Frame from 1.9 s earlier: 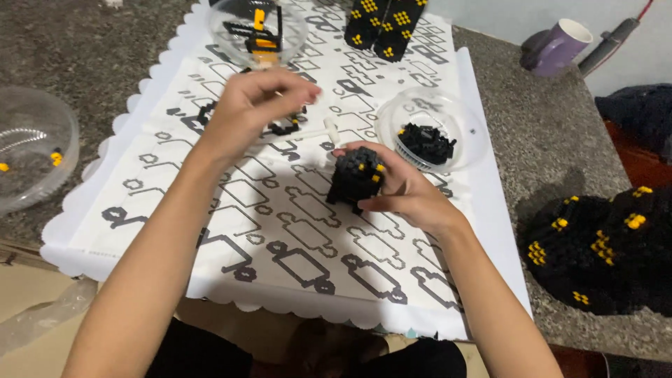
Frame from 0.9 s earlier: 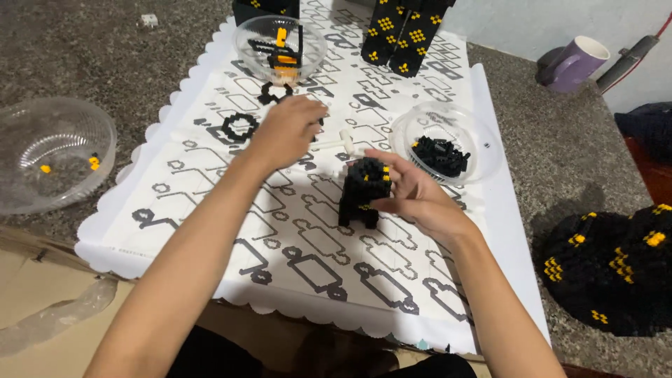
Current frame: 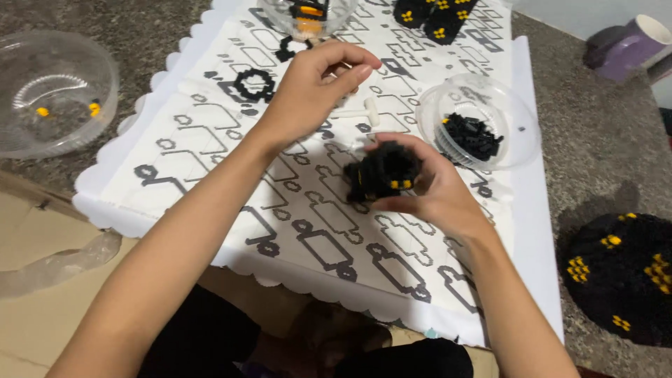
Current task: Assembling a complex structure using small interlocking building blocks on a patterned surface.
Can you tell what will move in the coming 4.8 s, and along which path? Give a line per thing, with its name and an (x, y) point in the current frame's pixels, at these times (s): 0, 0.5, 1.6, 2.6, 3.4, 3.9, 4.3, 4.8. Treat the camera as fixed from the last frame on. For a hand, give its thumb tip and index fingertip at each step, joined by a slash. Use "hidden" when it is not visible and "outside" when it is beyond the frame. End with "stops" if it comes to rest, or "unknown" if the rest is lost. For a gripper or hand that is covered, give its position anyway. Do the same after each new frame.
small black and yellow block assembly: (383, 173) (443, 147) (438, 134) (438, 131) stops
left hand: (367, 67)/(378, 67) (415, 134)/(423, 126) (418, 127)/(424, 118) (424, 131)/(431, 113) (421, 127)/(429, 111) (421, 128)/(429, 112) (415, 129)/(425, 113) (416, 125)/(421, 111)
right hand: (371, 206)/(374, 139) (393, 151)/(458, 117) (391, 145)/(458, 119) (399, 138)/(457, 115) (400, 137)/(457, 114) (404, 135)/(454, 114) (406, 136)/(451, 113) (399, 142)/(451, 99)

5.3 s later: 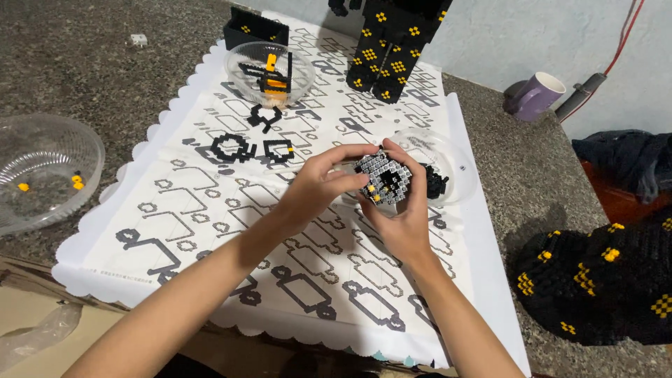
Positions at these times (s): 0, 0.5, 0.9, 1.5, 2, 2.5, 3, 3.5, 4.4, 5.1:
small black and yellow block assembly: (383, 178) (385, 184) (386, 185) (389, 177) (370, 194) (361, 197) (362, 193) (360, 194) (355, 198) (354, 197)
small white plastic hammer tool: (342, 168) (342, 168) (342, 168) (335, 169) (332, 169) (365, 169) (300, 150) (308, 166) (310, 177) (311, 177)
left hand: (374, 180)/(379, 152) (368, 182)/(381, 156) (366, 182)/(380, 158) (368, 174)/(378, 160) (332, 178)/(333, 165) (355, 169)/(363, 167) (298, 148)/(301, 142) (304, 166)/(308, 162) (300, 173)/(304, 175) (298, 175)/(305, 175)
right hand: (359, 197)/(393, 153) (359, 195)/(392, 160) (357, 194)/(393, 156) (362, 197)/(408, 160) (356, 212)/(376, 169) (358, 215)/(368, 169) (363, 203)/(377, 172) (360, 203)/(369, 170) (356, 209)/(362, 169) (358, 209)/(364, 168)

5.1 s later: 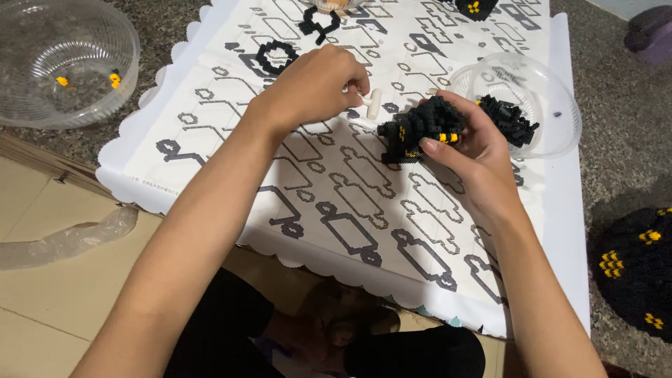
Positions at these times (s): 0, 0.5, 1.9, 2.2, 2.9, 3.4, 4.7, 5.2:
small white plastic hammer tool: (368, 102) (368, 102) (310, 78) stops
left hand: (352, 98)/(361, 99) (356, 98)/(363, 97) (415, 145)/(417, 132) (417, 147)/(410, 135) (414, 157)/(419, 130) (408, 156)/(411, 133) stops
right hand: (424, 145)/(439, 95) (425, 145)/(443, 103) (426, 153)/(455, 90) (428, 154)/(453, 89) (423, 156)/(453, 78) (562, 108)/(578, 83) (508, 149)/(528, 125) (511, 145)/(542, 116)

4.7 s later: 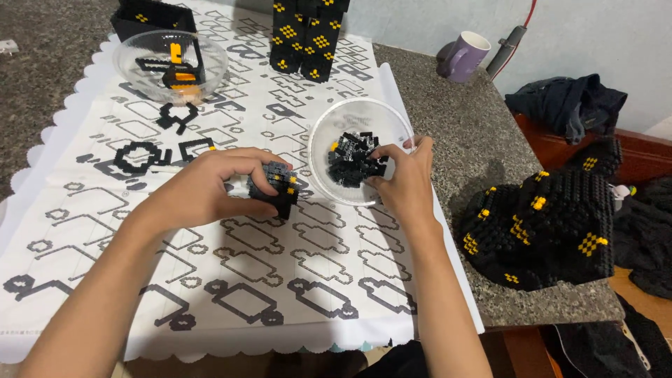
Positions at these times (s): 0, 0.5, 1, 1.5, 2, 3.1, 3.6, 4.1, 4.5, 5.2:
tiny black building block: hidden hidden (384, 161) (379, 163) hidden (331, 158) (300, 178) (283, 184) (276, 175) hidden
left hand: (276, 214)/(276, 196) (272, 212)/(273, 195) (275, 211)/(271, 196) (275, 213)/(271, 196) (274, 210)/(272, 193) (277, 208)/(276, 190) (267, 186)/(271, 181) (287, 197)/(291, 173) (280, 184)/(283, 166) (270, 170)/(274, 158)
right hand: (369, 179)/(375, 157) (371, 175)/(384, 147) (377, 169)/(384, 155) (378, 161)/(388, 156) (385, 142)/(396, 147) (329, 166)/(329, 145) (302, 188)/(299, 172) (285, 193)/(282, 179) (279, 196)/(279, 171) (276, 205)/(290, 147)

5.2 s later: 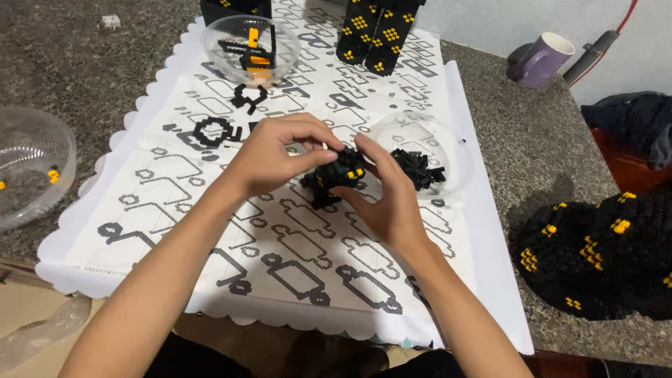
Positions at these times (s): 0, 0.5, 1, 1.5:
small black and yellow block assembly: (335, 175) (331, 184) (323, 189) (339, 176)
left hand: (336, 156)/(341, 144) (324, 154)/(330, 144) (313, 134)/(322, 128) (320, 149)/(323, 141)
right hand: (335, 191)/(357, 135) (332, 207)/(352, 147) (322, 215)/(333, 153) (327, 200)/(351, 155)

